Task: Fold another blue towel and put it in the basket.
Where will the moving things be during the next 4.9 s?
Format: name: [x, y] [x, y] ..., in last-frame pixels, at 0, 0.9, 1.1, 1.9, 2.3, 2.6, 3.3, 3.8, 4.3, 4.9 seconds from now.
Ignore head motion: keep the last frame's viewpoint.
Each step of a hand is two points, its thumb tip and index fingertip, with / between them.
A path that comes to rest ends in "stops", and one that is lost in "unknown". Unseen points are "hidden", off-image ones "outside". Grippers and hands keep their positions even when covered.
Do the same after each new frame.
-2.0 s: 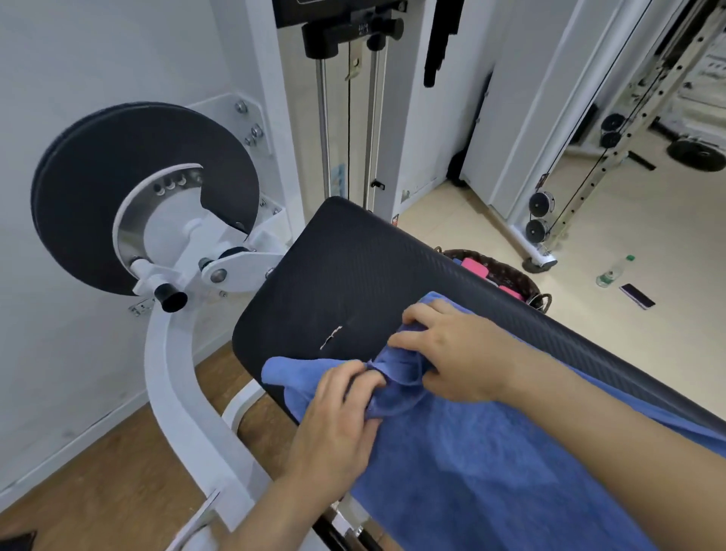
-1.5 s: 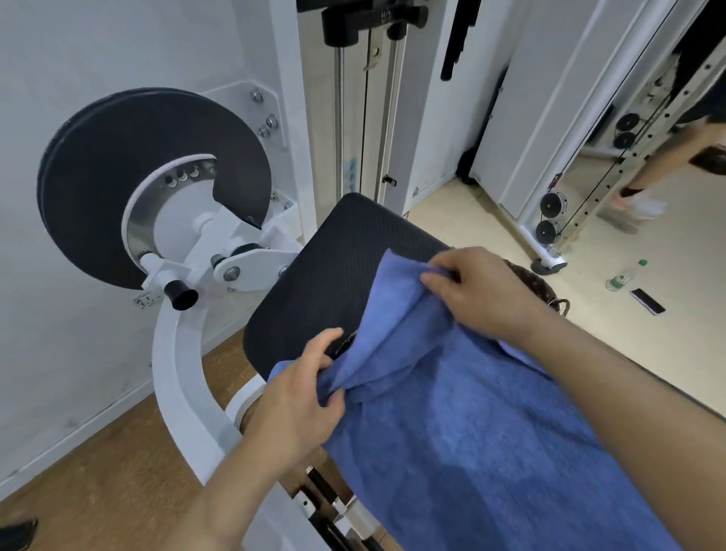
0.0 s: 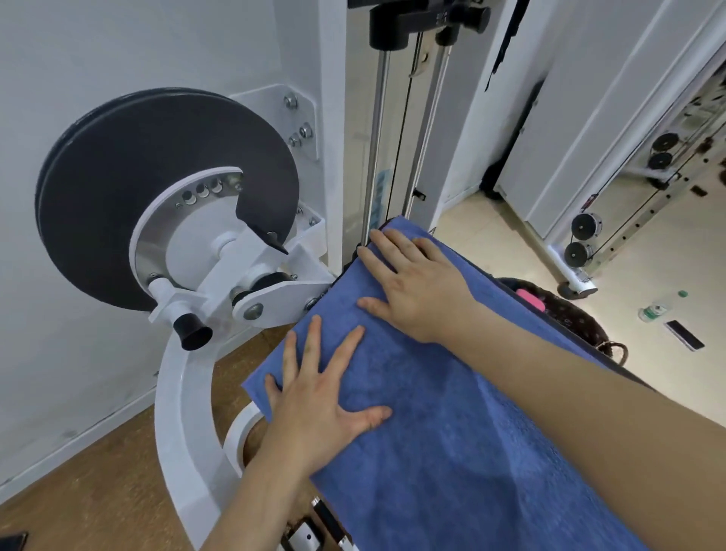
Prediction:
blue towel: [437, 426] [584, 548] [582, 532] outside outside outside [483, 498] [420, 413] [422, 396] [398, 429]
left hand: [389, 406]/[358, 327] outside outside outside outside outside [337, 550]/[349, 536] [236, 407]/[245, 403] [257, 380]/[257, 376] [188, 389]/[196, 383]
right hand: [362, 295]/[368, 247] [649, 529]/[631, 453] outside outside outside outside [652, 357]/[702, 389] [424, 225]/[454, 245] [400, 227]/[403, 223] [484, 265]/[478, 267]

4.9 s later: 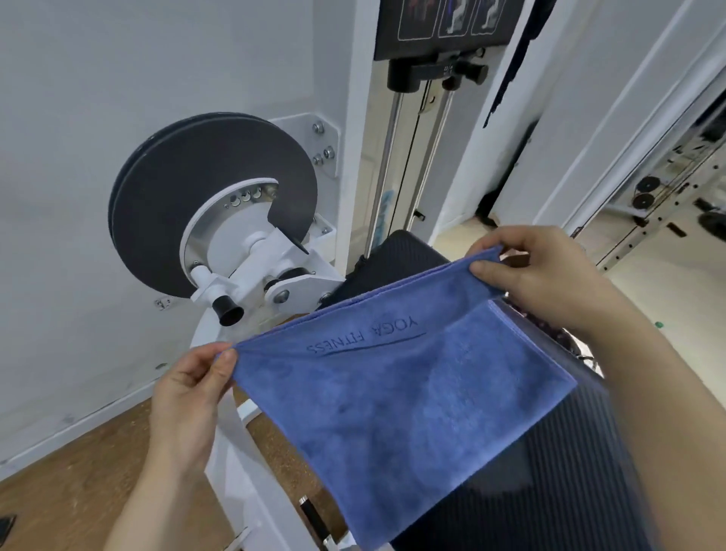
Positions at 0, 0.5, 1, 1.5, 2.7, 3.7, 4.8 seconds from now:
blue towel: [397, 398] [487, 550] [489, 511] [485, 466] [494, 440] [489, 437] [524, 411]
left hand: [230, 352]/[237, 347] [326, 280]/[338, 290] [452, 314]/[464, 316] [482, 279]/[486, 278] [344, 433]/[334, 413] [338, 445]/[357, 435] [463, 285]/[457, 296]
right hand: [471, 264]/[467, 265] outside [705, 516]/[708, 527] [717, 475]/[706, 469] outside outside [722, 456]/[704, 446]

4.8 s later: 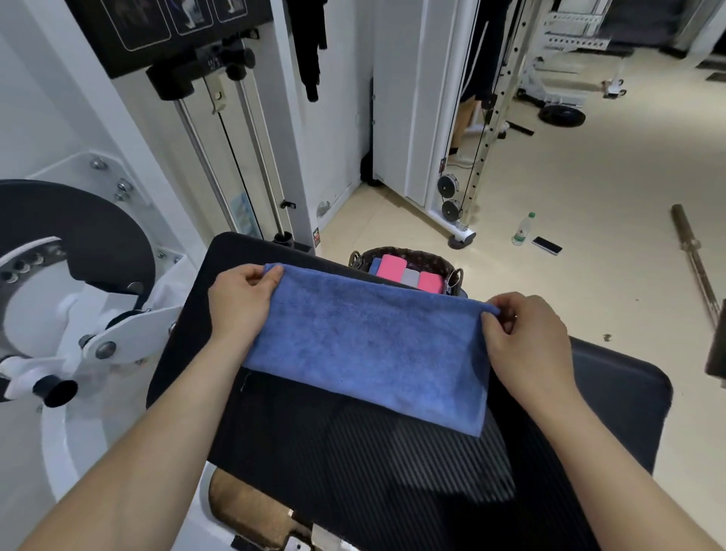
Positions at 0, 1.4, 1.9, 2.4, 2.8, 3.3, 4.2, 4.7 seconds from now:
blue towel: [372, 344] [304, 309] [342, 391] [355, 414] [349, 410] [358, 385] [358, 423] [352, 431]
left hand: [277, 263]/[279, 274] [222, 455]/[227, 432] outside/[361, 466] [352, 471]/[322, 395] [366, 483]/[319, 389] [294, 528]/[310, 483] [288, 537]/[316, 529] [328, 381]/[333, 364]
right hand: [491, 310]/[482, 308] [370, 208]/[382, 234] [423, 309]/[399, 306] [335, 391]/[329, 339] [356, 401]/[341, 350] [355, 463]/[337, 429] [362, 541]/[355, 545] [381, 396]/[376, 391]

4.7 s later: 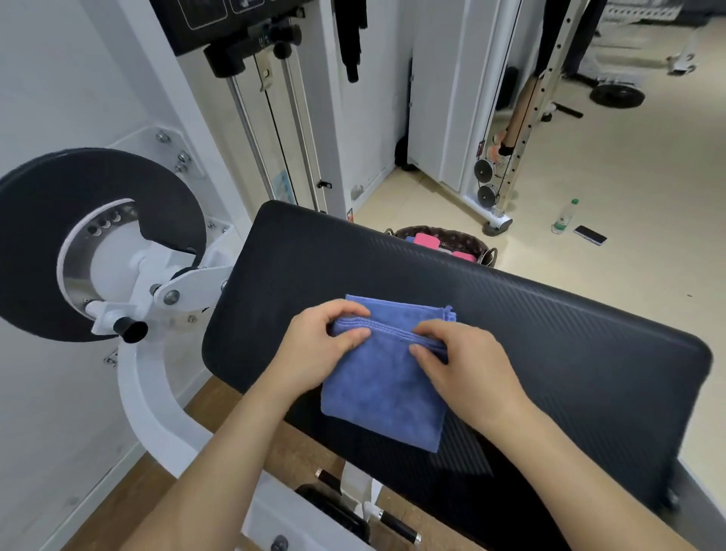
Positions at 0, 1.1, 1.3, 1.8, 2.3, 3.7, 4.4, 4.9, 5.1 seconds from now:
blue towel: [386, 375] [388, 355] [392, 349] [394, 356] [404, 404] [402, 392] [435, 397] [674, 513] outside
left hand: [365, 331]/[370, 315] [364, 314]/[358, 292] [382, 393]/[382, 349] [371, 418]/[370, 370] [369, 444]/[377, 435] [390, 422]/[391, 391] [413, 408]/[413, 393] [669, 548]/[608, 408] outside
right hand: [415, 344]/[410, 341] [396, 407]/[410, 350] [394, 400]/[405, 348] [428, 414]/[416, 369] [439, 458]/[446, 461] [431, 410]/[435, 394] [478, 369]/[490, 307] [669, 525]/[667, 449] outside

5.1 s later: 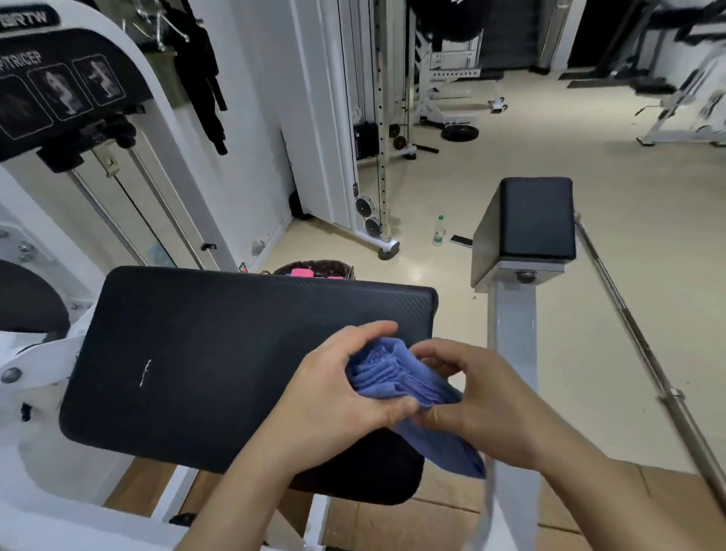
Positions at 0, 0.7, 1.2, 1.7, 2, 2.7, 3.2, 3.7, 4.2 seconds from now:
blue towel: [414, 392] outside outside [615, 179] [539, 173] [395, 207] [327, 265] [323, 280] [323, 286]
left hand: [416, 401]/[402, 316] outside outside [621, 180]/[619, 160] [535, 172]/[520, 167] [388, 218]/[380, 218] [318, 273]/[312, 277] [319, 289]/[304, 287] [324, 289]/[299, 294]
right hand: [404, 409]/[395, 364] outside outside [619, 185]/[612, 169] [554, 171]/[538, 177] [399, 193]/[392, 194] [328, 249]/[319, 253] [329, 268]/[310, 273] [320, 276]/[301, 282]

